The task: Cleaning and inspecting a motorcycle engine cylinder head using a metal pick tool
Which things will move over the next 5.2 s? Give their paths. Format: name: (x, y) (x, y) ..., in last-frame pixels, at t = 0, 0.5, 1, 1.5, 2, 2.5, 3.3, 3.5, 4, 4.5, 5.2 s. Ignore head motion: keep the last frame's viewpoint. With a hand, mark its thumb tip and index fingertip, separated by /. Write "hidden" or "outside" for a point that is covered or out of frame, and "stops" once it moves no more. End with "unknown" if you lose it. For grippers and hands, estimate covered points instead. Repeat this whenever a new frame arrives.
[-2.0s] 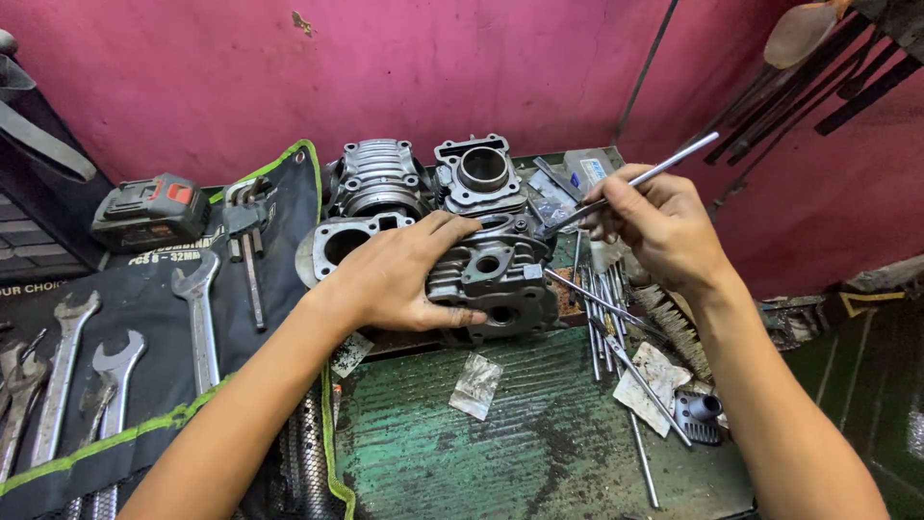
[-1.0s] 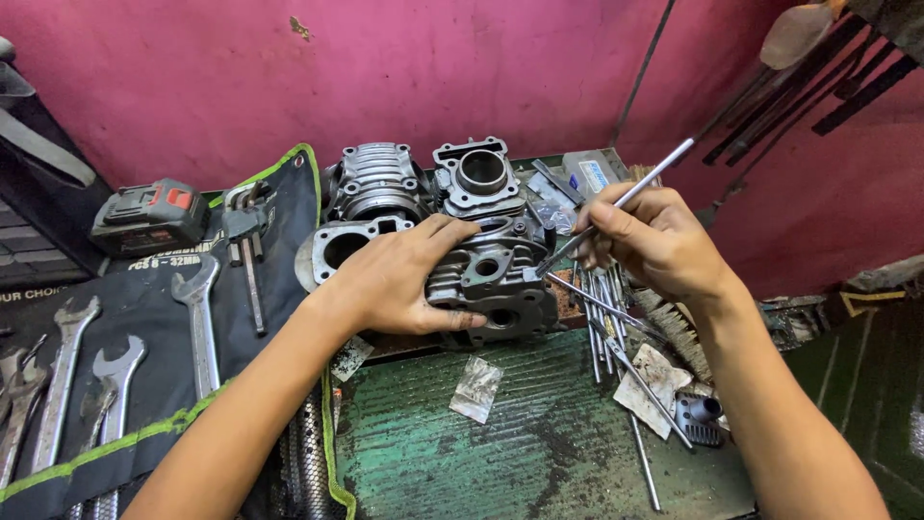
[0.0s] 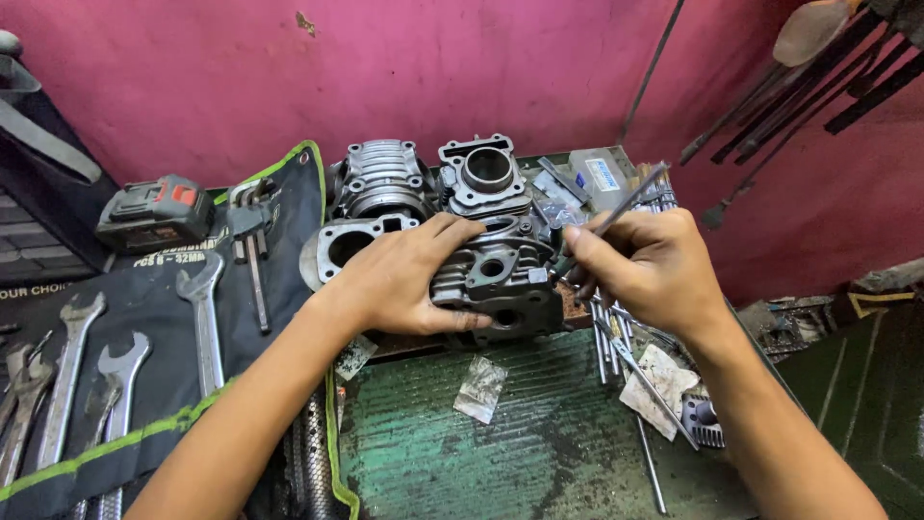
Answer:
thin silver-handled brush tool: (611, 220) (638, 206) (679, 198) (668, 207) (614, 251) (605, 247) (602, 261) (568, 276) (605, 241) (593, 258) (537, 358)
left hand: (485, 331)/(489, 230) (484, 331)/(488, 231) (486, 328)/(487, 230) (487, 326)/(487, 228) (487, 326)/(489, 226) (489, 320)/(493, 211) (488, 318)/(476, 209) (485, 325)/(476, 208) (487, 316)/(472, 207) (483, 272)/(474, 201) (464, 240)/(471, 198)
right hand: (570, 233)/(573, 265) (575, 219)/(571, 252) (625, 188)/(604, 219) (606, 210)/(596, 240) (555, 261)/(541, 275) (552, 259)/(542, 260) (559, 257)/(543, 254) (528, 275)/(517, 272) (562, 246)/(550, 256) (537, 252)/(520, 246) (525, 349)/(488, 324)

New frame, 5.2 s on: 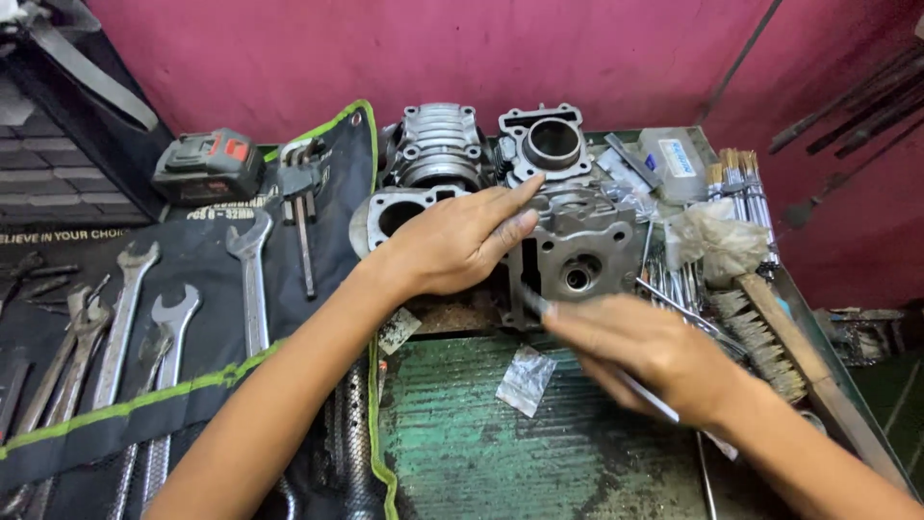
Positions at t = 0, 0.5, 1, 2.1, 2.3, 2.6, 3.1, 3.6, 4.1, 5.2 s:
thin silver-handled brush tool: (603, 361) (602, 375) (595, 319) (591, 326) (605, 343) (633, 333) (639, 325) (636, 330) (651, 353) (651, 348)
left hand: (533, 223)/(541, 177) (535, 219)/(544, 178) (529, 216)/(552, 181) (519, 193)/(539, 193) (531, 215)/(542, 195) (538, 235)/(544, 188) (541, 232)/(542, 188) (536, 235)/(545, 182) stops
right hand: (587, 349)/(553, 320) (574, 374)/(541, 341) (583, 332)/(568, 280) (579, 338)/(554, 293) (583, 346)/(557, 329) (602, 339)/(574, 324) (622, 335)/(592, 326) (613, 344)/(582, 324) (622, 373)/(600, 346) (616, 358)/(588, 331)

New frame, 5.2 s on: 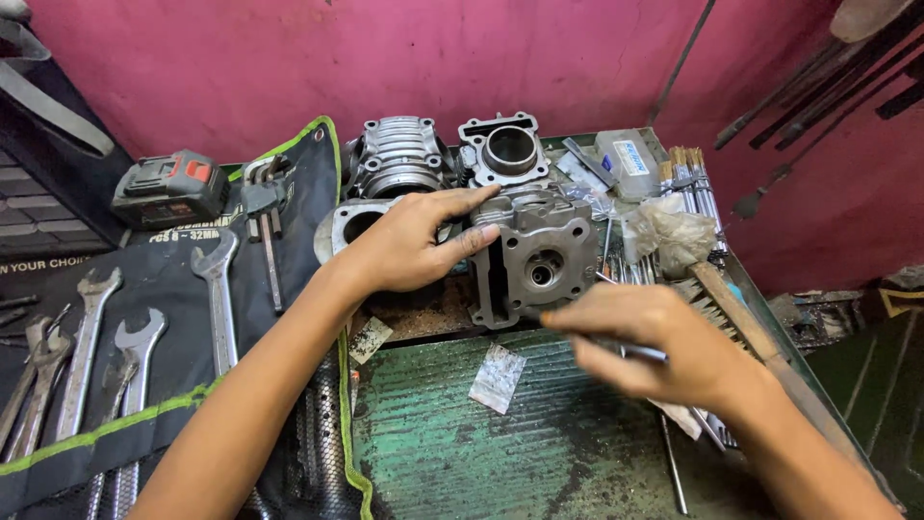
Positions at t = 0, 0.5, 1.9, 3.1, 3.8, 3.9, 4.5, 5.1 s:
thin silver-handled brush tool: (601, 337) (564, 356) (565, 339) (540, 342) (533, 341) (547, 329) (566, 293) (546, 295)
left hand: (492, 235)/(498, 186) (492, 235)/(497, 184) (510, 255)/(527, 218) stops
right hand: (569, 348)/(543, 325) (548, 370)/(528, 331) (541, 341)/(534, 316) (517, 329)/(510, 322) (511, 335)/(510, 331) (524, 329)/(517, 330) (547, 306)/(552, 309) (526, 301)/(534, 309)

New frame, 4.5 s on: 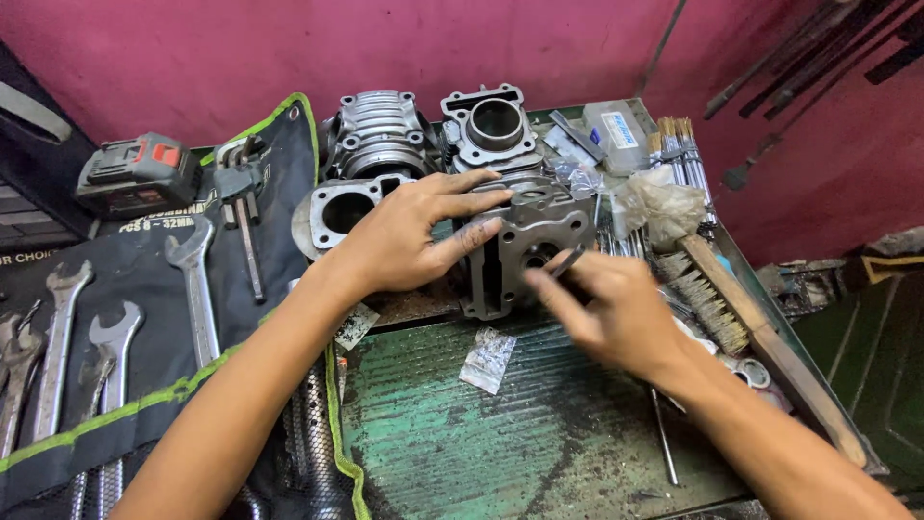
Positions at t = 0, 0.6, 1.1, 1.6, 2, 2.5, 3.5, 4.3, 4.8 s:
thin silver-handled brush tool: (554, 272) (533, 274) (549, 276) (531, 282) (552, 276) (547, 280) (585, 287) (558, 324) (541, 361)
right hand: (535, 285)/(540, 288) (513, 280)/(522, 288) (514, 276)/(529, 296) (504, 293)/(503, 297) (532, 282)/(521, 285) (525, 280)/(519, 284) (548, 281)/(539, 277) (537, 317)/(541, 300) (519, 357)/(518, 337)

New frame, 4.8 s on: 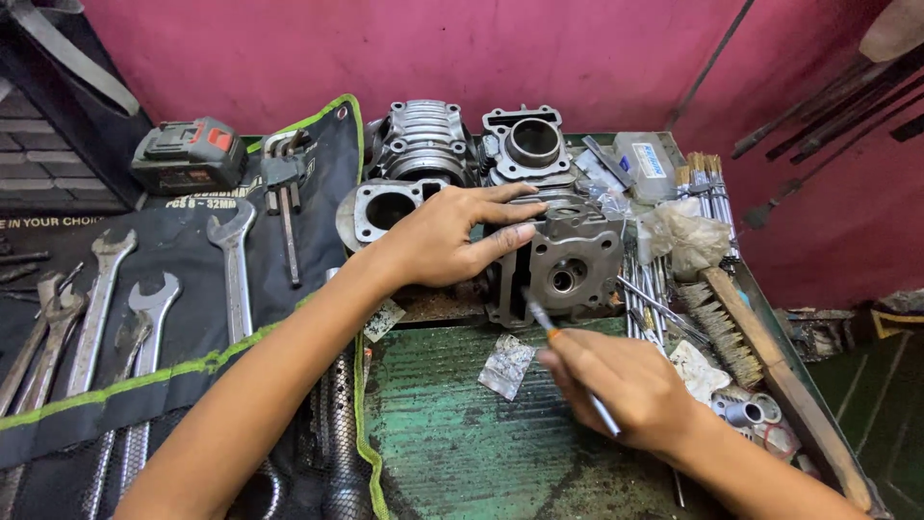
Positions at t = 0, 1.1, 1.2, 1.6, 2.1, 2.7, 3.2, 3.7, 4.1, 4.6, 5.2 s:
grey finned cylinder head: (554, 253) (553, 257) (555, 256) (554, 255) (551, 259) (554, 260) (562, 265) (560, 275) (555, 271) (574, 272) (553, 228)
thin silver-handled brush tool: (572, 365) (591, 338) (572, 339) (574, 343) (667, 300) (739, 315) (656, 326) (632, 355) (612, 353) (618, 346) (624, 277)
left hand: (527, 236)/(549, 210) (531, 234)/(550, 207) (534, 234)/(550, 208) (535, 239)/(554, 198) (561, 282)/(548, 209) (538, 307)/(576, 201) (549, 327)/(594, 225) (573, 340)/(600, 221) (546, 346)/(588, 223) (545, 361)/(602, 246) (566, 307)/(594, 191)
right hand: (550, 360)/(551, 340) (562, 326)/(554, 329) (540, 325)/(534, 327) (539, 330)/(535, 340) (656, 271)/(645, 289) (740, 296)/(708, 288) (622, 314)/(609, 312) (606, 361)/(594, 342) (586, 358)/(572, 337) (581, 344)/(571, 325) (590, 281)/(582, 264)

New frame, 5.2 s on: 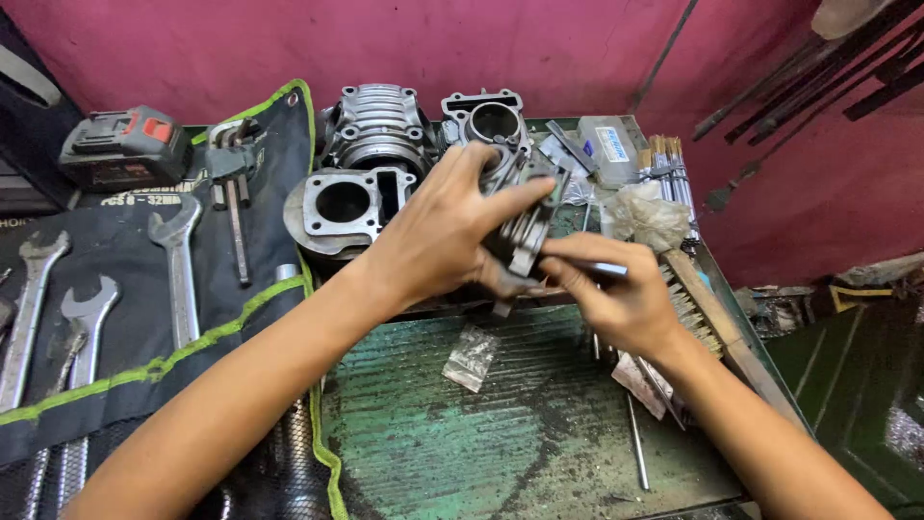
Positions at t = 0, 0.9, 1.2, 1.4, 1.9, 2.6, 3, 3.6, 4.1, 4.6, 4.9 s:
grey finned cylinder head: (508, 214) (490, 228) (489, 227) (485, 226) (497, 222) (524, 226) (539, 228) (527, 217) (518, 210) (523, 213) (527, 214)
thin silver-handled brush tool: (580, 263) (570, 285) (596, 265) (569, 281) (655, 227) (591, 261) (604, 286) (595, 242) (560, 283) (580, 262) (578, 262)
left hand: (525, 295)/(547, 175) (476, 256)/(518, 184) (476, 234)/(516, 176) (472, 241)/(513, 181) (500, 214)/(520, 151) (544, 263)/(532, 169) (557, 275)/(535, 173) (540, 288)/(498, 164) (535, 278)/(491, 156) (529, 281)/(500, 160) (533, 283)/(507, 163)
right hand: (546, 268)/(538, 251) (542, 297)/(532, 279) (571, 266)/(551, 262) (545, 287)/(537, 278) (646, 214)/(633, 227) (575, 256)/(581, 268) (579, 275)/(584, 272) (577, 239)/(584, 246) (575, 281)/(557, 264) (562, 259)/(565, 262) (560, 260)/(565, 274)

